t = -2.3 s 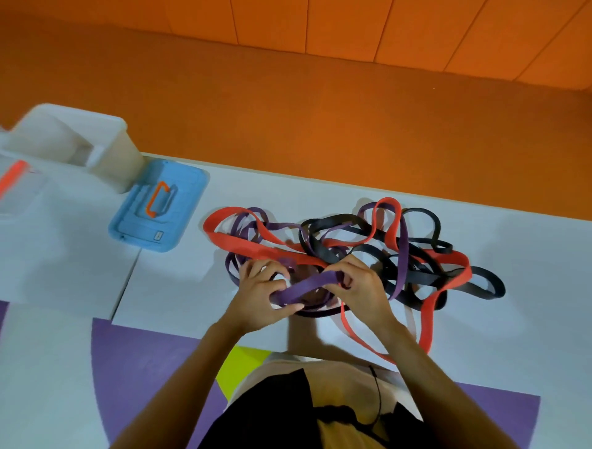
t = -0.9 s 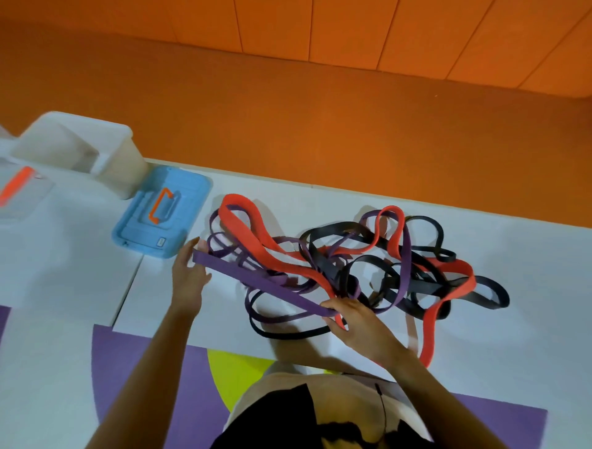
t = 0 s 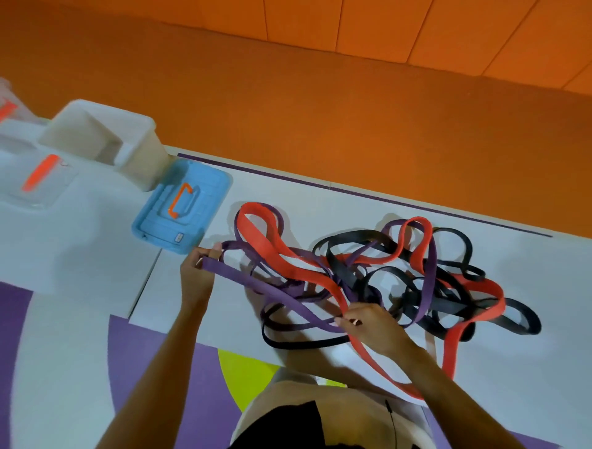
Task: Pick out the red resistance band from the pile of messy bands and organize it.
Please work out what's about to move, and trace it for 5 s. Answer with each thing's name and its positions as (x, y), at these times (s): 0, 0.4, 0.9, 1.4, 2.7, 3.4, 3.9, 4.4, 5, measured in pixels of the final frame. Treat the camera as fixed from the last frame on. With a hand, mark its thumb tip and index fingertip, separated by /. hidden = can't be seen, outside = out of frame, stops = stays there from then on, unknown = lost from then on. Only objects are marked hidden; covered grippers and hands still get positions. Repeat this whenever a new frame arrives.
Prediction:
red resistance band: (324, 280) (271, 241) (314, 278) (324, 288) (324, 298) (324, 298) (324, 298) (318, 298) (310, 289)
purple resistance band: (273, 292) (259, 270) (253, 273) (253, 269) (367, 308) (354, 300) (352, 291) (367, 265) (362, 291)
left hand: (220, 245)/(220, 259) (224, 247)/(225, 260) (236, 250)/(213, 231) (252, 239)/(252, 213) (246, 260)/(235, 244) (231, 236)/(227, 236) (252, 242)/(263, 240) (259, 256)/(246, 246) (263, 307)/(246, 301)
right hand: (338, 319)/(347, 334) (259, 254)/(272, 226) (268, 274)/(261, 269) (275, 299)/(263, 290) (447, 297)/(441, 290) (429, 303)/(434, 288) (333, 266)/(320, 234) (320, 285)/(328, 289) (322, 306)/(319, 290)

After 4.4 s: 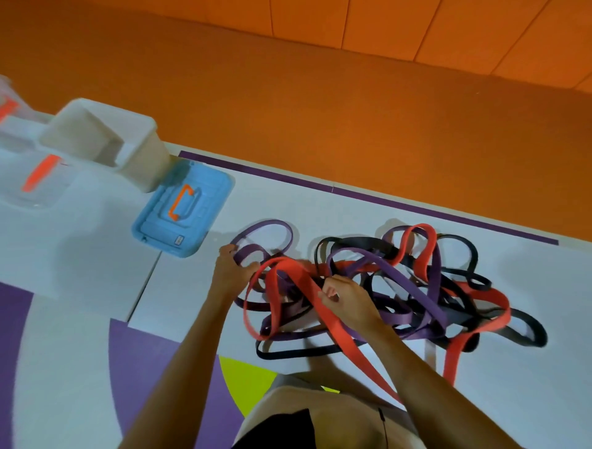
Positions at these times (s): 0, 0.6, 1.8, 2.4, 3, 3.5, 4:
red resistance band: (319, 304) (312, 294) (309, 303) (312, 295) (347, 329) (390, 265) (372, 233)
purple resistance band: (370, 278) (365, 304) stops
left hand: (260, 263)/(247, 252) (263, 314)/(246, 307) (311, 214)/(314, 211) (320, 201)/(313, 204) (338, 210)/(315, 183) (418, 303)/(424, 255) (373, 183)/(364, 198)
right hand: (321, 292)/(330, 297) (324, 314)/(320, 297) (364, 266)/(368, 228) (391, 311)/(389, 288) (404, 357)/(402, 352) (426, 277)/(415, 255) (470, 315)/(485, 277)

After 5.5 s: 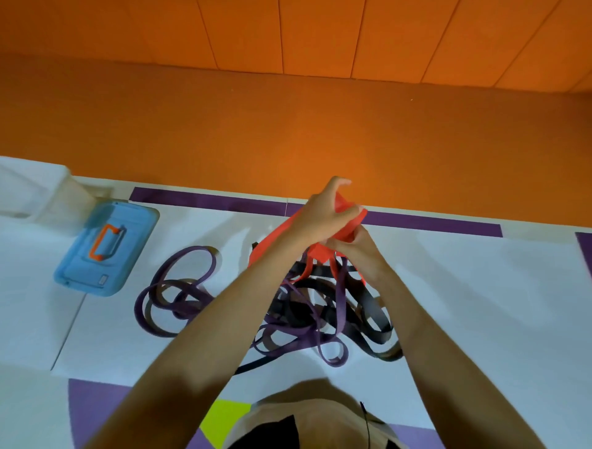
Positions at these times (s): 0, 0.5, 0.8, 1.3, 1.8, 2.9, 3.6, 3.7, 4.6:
red resistance band: (324, 248) (319, 235) (338, 233) (367, 234) (389, 241) (390, 257) (392, 242) (396, 238) (388, 259)
purple resistance band: (278, 324) (278, 324) (278, 324) (278, 324) (278, 324) (278, 324) (257, 310) (247, 308) (259, 308)
black resistance band: (324, 305) (324, 305) (324, 305) (324, 305) (324, 305) (324, 305) (336, 316) (332, 315) (350, 310)
left hand: (362, 204)/(351, 183) (338, 188)/(348, 179) (268, 257)/(264, 223) (262, 227)/(262, 224) (271, 194)/(272, 184) (372, 242)/(381, 225) (305, 304)/(309, 298) (295, 306)/(299, 300) (361, 278)/(340, 278)
right hand: (319, 237)/(325, 226) (317, 214)/(321, 213) (349, 211)/(352, 215) (381, 214)/(379, 220) (403, 229)/(393, 231) (399, 242)/(398, 244) (420, 220)/(423, 220) (430, 224)/(428, 219) (403, 241)/(405, 240)

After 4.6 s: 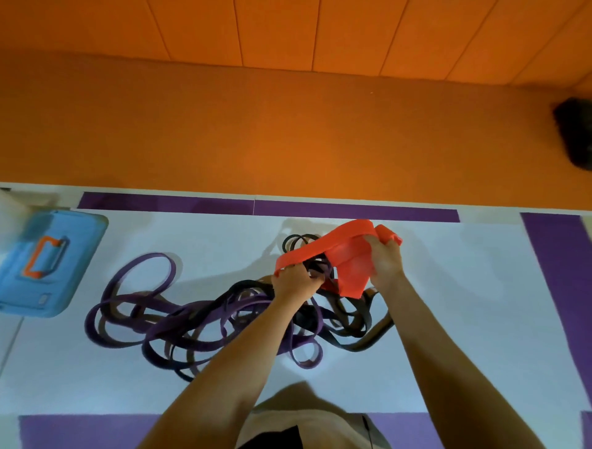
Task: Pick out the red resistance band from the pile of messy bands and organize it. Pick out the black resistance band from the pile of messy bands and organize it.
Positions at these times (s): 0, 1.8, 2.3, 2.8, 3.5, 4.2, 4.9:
red resistance band: (352, 252) hidden (405, 263) (482, 273) (418, 287) (412, 295) (412, 317)
purple resistance band: (222, 315) (207, 315) (190, 322) (220, 323) (243, 322) (215, 317) (201, 313)
black resistance band: (319, 305) (290, 304) (286, 305) (302, 300) (304, 300) (280, 291) (280, 291)
left hand: (327, 273)/(307, 275) (245, 275)/(241, 265) (239, 272)/(233, 264) (279, 279)/(276, 262) (303, 307)/(283, 270) (249, 327)/(243, 299) (198, 338)/(186, 303)

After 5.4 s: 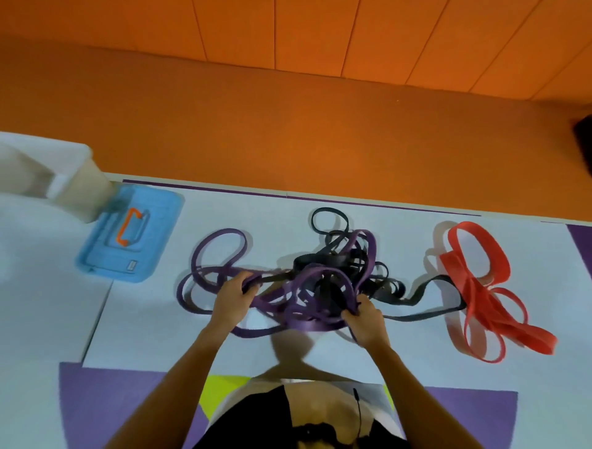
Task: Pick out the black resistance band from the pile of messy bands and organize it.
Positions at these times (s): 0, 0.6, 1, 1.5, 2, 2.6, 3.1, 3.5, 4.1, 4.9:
purple resistance band: (282, 294) (277, 298) (268, 298) (283, 284) (283, 284) (283, 284) (302, 289) (300, 290) (285, 292) (318, 295)
black resistance band: (338, 273) (330, 270) (322, 270) (329, 267) (347, 259) (328, 265) (329, 270) (327, 274) (319, 273) (329, 269)
left hand: (258, 284)/(258, 279) (220, 285)/(220, 276) (261, 293)/(253, 283) (250, 281)/(252, 280) (223, 230)/(212, 227) (302, 246)/(300, 241) (283, 295)/(287, 272) (293, 311)/(292, 273) (282, 303)/(280, 301) (306, 291)/(283, 289)
right hand: (346, 316)/(349, 308) (347, 289)/(381, 265) (310, 282)/(309, 262) (319, 286)/(323, 290) (390, 252)/(386, 258) (328, 284)/(336, 269) (376, 321)/(379, 317) (368, 300)/(389, 284) (336, 311)/(334, 308) (384, 319)/(389, 312)

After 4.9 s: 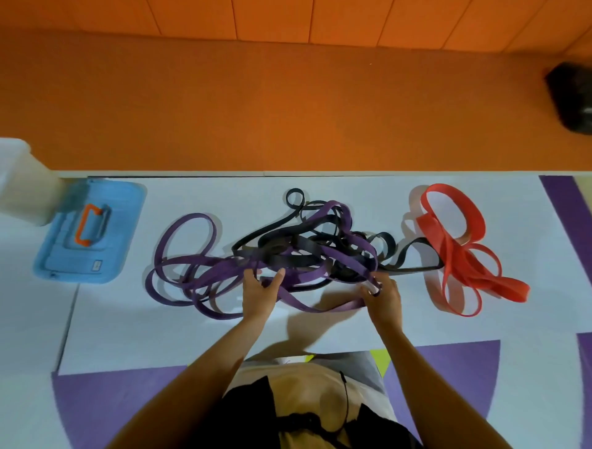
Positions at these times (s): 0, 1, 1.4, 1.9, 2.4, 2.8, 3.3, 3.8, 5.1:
purple resistance band: (287, 273) (310, 269) (310, 267) (291, 265) (269, 264) (278, 271) (271, 273) (267, 271) (266, 267)
black resistance band: (305, 245) (306, 249) (310, 246) (303, 248) (295, 253) (299, 252) (296, 253) (285, 256) (330, 247)
left hand: (282, 271)/(260, 271) (271, 306)/(248, 276) (272, 299)/(267, 278) (254, 295)/(257, 295) (279, 329)/(278, 319) (275, 303)/(274, 293) (260, 312)/(260, 301) (259, 326)/(262, 317) (326, 254)/(322, 250)
right hand: (363, 289)/(369, 280) (377, 267)/(381, 260) (373, 267)/(380, 264) (361, 266)/(352, 268) (359, 254)/(351, 250) (311, 301)/(326, 291) (312, 289)/(320, 284) (314, 253)/(315, 256) (342, 297)/(333, 283)

